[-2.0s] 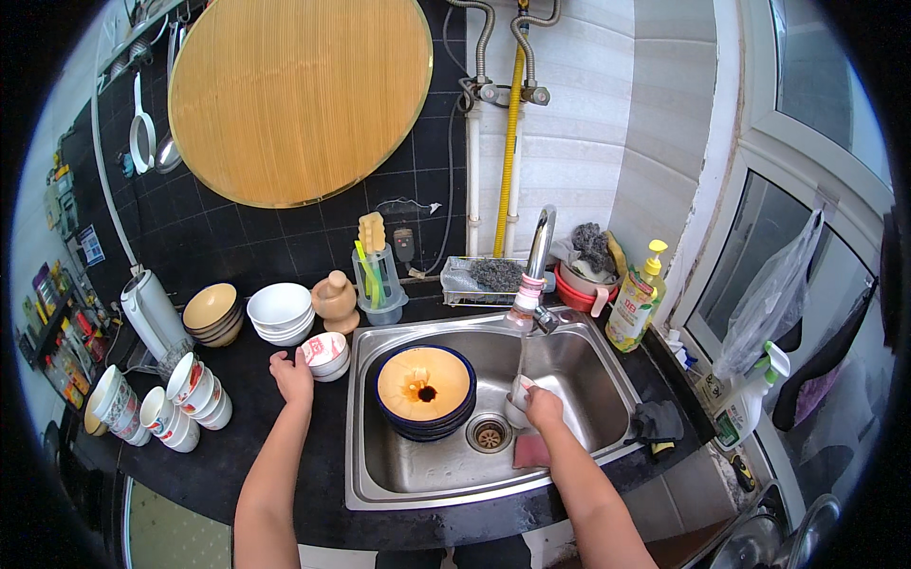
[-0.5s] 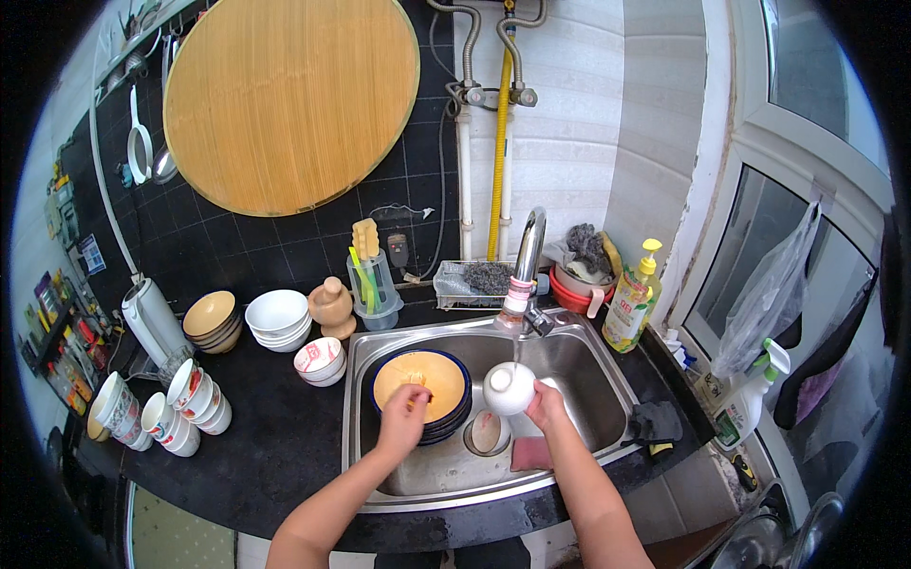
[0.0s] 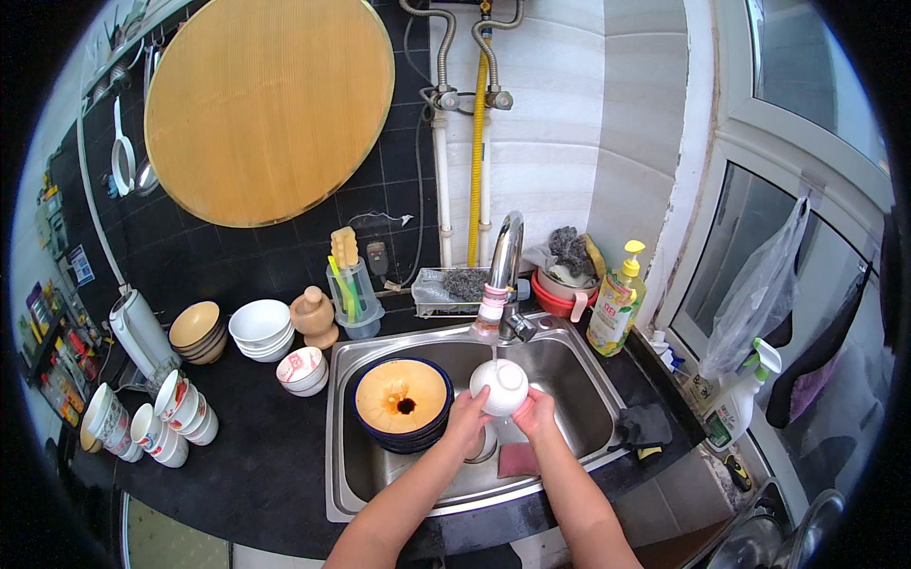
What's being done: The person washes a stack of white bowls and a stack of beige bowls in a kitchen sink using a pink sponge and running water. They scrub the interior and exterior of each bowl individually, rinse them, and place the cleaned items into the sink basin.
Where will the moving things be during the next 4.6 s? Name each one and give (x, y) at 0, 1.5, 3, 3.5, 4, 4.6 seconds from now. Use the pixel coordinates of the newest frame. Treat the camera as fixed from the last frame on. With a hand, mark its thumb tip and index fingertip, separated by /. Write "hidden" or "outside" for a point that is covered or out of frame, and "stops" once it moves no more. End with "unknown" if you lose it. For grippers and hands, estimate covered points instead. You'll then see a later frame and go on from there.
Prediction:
small white bowl with red pattern: (498, 385) (502, 380) (499, 413) (492, 407) (472, 398) (448, 425)
small white bowl with red pattern: (484, 444) (484, 444) (484, 444) (484, 444) (484, 444) (465, 445)
left hand: (486, 388)/(488, 387) (486, 401)/(480, 393) (490, 415)/(499, 422) (497, 409)/(476, 394) (475, 413)/(454, 375) (449, 443)/(433, 397)
right hand: (528, 385)/(511, 377) (523, 375)/(514, 369) (527, 397)/(530, 403) (506, 410)/(503, 421) (491, 422)/(487, 417) (487, 446)/(488, 443)

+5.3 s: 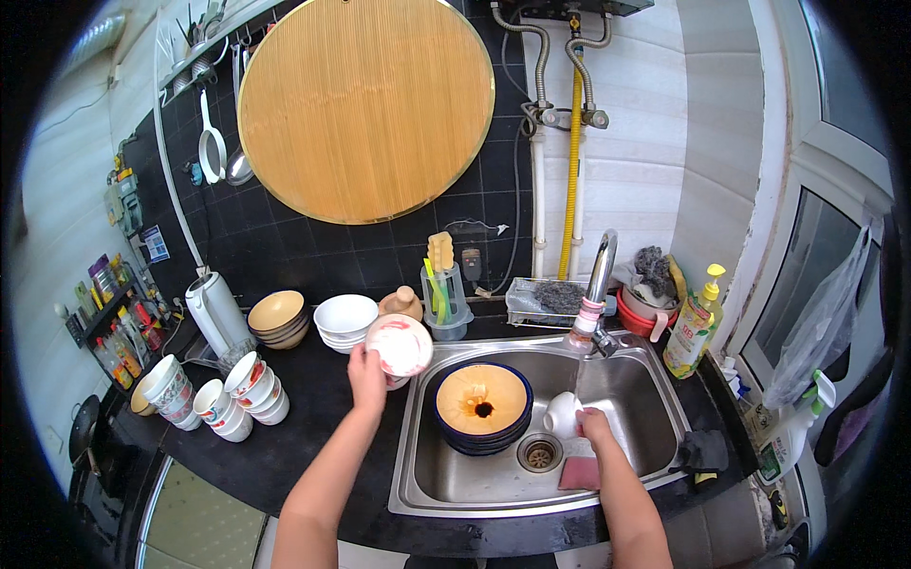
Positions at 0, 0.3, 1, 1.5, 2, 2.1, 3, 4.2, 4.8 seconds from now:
small white bowl with red pattern: (399, 346) (379, 347) (383, 356) stops
small white bowl with red pattern: (564, 415) (569, 413) (572, 413) (584, 403) (592, 396) (588, 397) (581, 388) (582, 383) (566, 406)
left hand: (372, 349)/(377, 342) (361, 355)/(365, 351) (361, 354)/(352, 362) (491, 405)/(492, 400) (567, 419)/(564, 413) (567, 423)/(561, 415) (547, 407)/(559, 401) (558, 425)/(544, 415) (549, 423)/(550, 430)
right hand: (575, 411)/(575, 412) (582, 407)/(580, 411) (589, 410)/(590, 413) (600, 404)/(597, 409) (595, 390)/(579, 398) (585, 388)/(573, 392) (587, 385)/(569, 392) (573, 401)/(579, 396) (555, 451)/(554, 433)

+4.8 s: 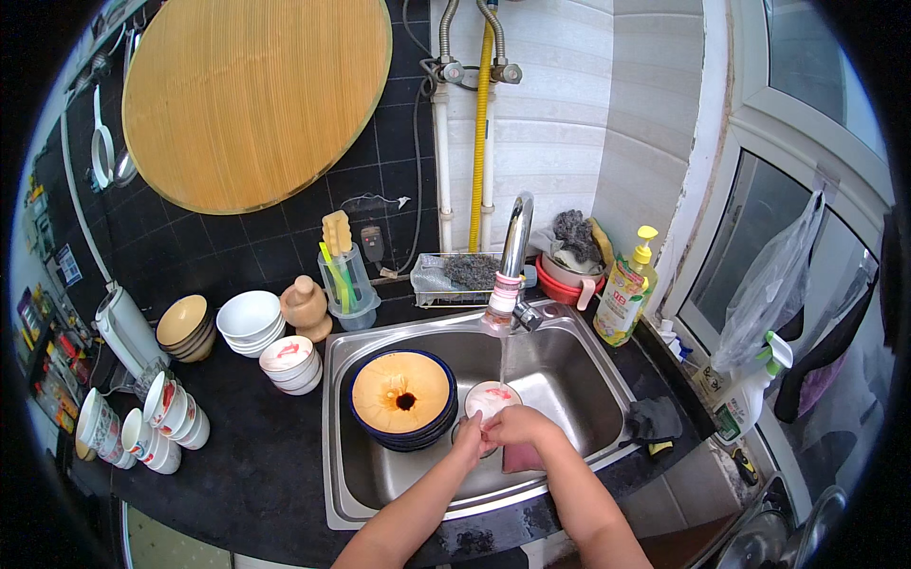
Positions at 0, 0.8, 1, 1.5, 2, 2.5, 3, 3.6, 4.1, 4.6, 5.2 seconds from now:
small white bowl with red pattern: (492, 404) (502, 405) (496, 406) (502, 415) (498, 388) (508, 362) (496, 377) (499, 413) (434, 420) (278, 334) (284, 352)
left hand: (481, 406)/(484, 412) (495, 423)/(492, 413) (493, 417)/(491, 410) (492, 408)/(491, 418) (507, 399)/(480, 374) (509, 375)/(483, 345) (481, 373)/(472, 375) (483, 438)/(478, 378) (424, 435)/(407, 384) (273, 339)/(275, 341) (270, 352)/(266, 357)
right hand: (493, 435)/(489, 416) (514, 399)/(527, 395) (515, 393)/(523, 391) (517, 410)/(528, 422) (507, 398)/(504, 404) (506, 384)/(502, 379) (499, 381)/(495, 385) (511, 389)/(500, 372) (515, 390)/(506, 372) (511, 394)/(506, 375) (507, 396)/(503, 378)

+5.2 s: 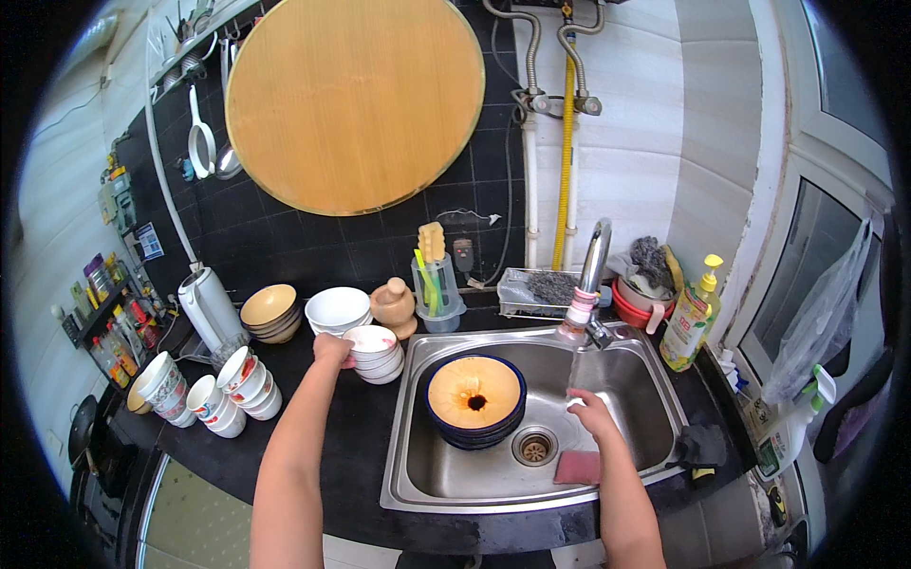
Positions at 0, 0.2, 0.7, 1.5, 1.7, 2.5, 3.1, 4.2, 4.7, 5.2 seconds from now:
pink sponge: (576, 468) (576, 468) (565, 474) (578, 388) (584, 397) (642, 373) (684, 312) (677, 332) (584, 431) (582, 436)
left hand: (351, 343)/(347, 348) (350, 334)/(334, 337) (384, 349)/(378, 329) (570, 386)/(564, 373) (574, 371)/(580, 380) (630, 354)/(635, 368) (669, 306)/(667, 302) (661, 328)/(651, 310) (482, 410)/(464, 405) (456, 404)/(454, 413)
right hand: (569, 409)/(568, 392) (569, 411)/(567, 396) (568, 475)/(571, 471) (573, 384)/(572, 375) (575, 374)/(581, 369) (644, 341)/(632, 333) (710, 293)/(711, 260) (690, 303)/(695, 282) (594, 409)/(593, 405) (588, 415)/(590, 410)

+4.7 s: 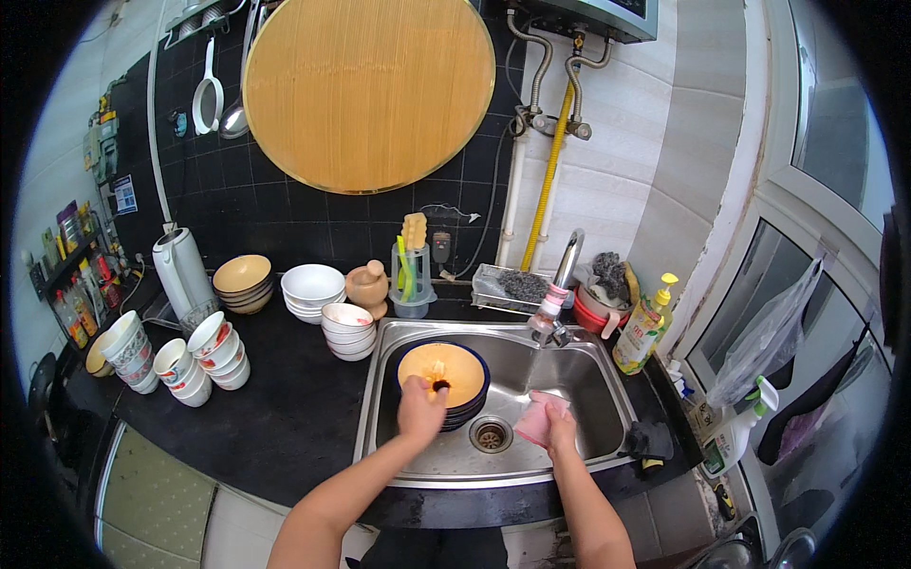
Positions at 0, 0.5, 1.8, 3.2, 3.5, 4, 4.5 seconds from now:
pink sponge: (541, 420) (539, 423) (543, 436) (435, 419) (424, 398) (424, 375) (451, 360)
beige bowl with blue rim: (441, 376) (443, 372) (500, 398) (449, 397) (470, 411) stops
left hand: (447, 393)/(431, 388) (421, 388)/(418, 396) (482, 406)/(465, 388) (405, 397)/(424, 390) (420, 397)/(438, 389) (424, 406)/(441, 400) (426, 411)/(438, 401)
right hand: (549, 402)/(548, 399) (543, 407)/(544, 404) (545, 418)/(541, 420) (445, 433)/(436, 419) (437, 404)/(433, 392) (438, 382)/(438, 370) (461, 364)/(465, 354)

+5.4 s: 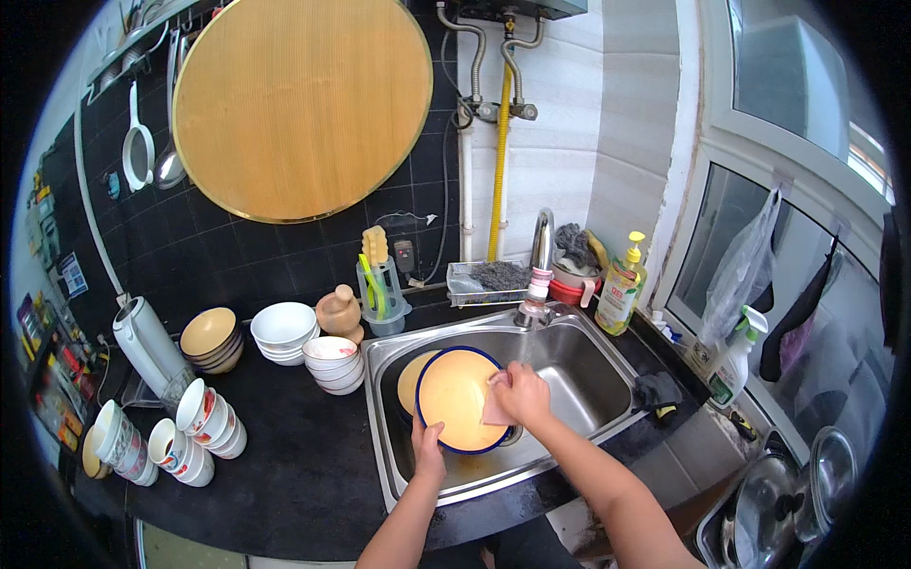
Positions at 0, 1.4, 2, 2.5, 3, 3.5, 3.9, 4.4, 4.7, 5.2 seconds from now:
pink sponge: (497, 400) (429, 381) (477, 381) (478, 388) (481, 420) (462, 432) (506, 350) (514, 376) (478, 417) (483, 406)
beige bowl with blue rim: (465, 400) (480, 404) (471, 403) (464, 400) (462, 401) (462, 400) (464, 367) (438, 382) (461, 382) (485, 388)
left hand: (440, 425)/(431, 400) (427, 413)/(448, 402) (430, 416)/(443, 405) (425, 417)/(438, 403) (414, 410)/(430, 399) (405, 390)/(434, 387) (402, 373)/(428, 378) (388, 374)/(405, 368) (416, 372)/(430, 363) (444, 377)/(460, 368)
right hand: (500, 379)/(510, 376) (442, 389)/(442, 382) (487, 410)/(476, 384) (487, 413)/(480, 394) (491, 435)/(484, 421) (465, 459)/(462, 431) (485, 355)/(485, 340) (514, 366)/(517, 359) (490, 428)/(474, 409) (491, 425)/(474, 402)

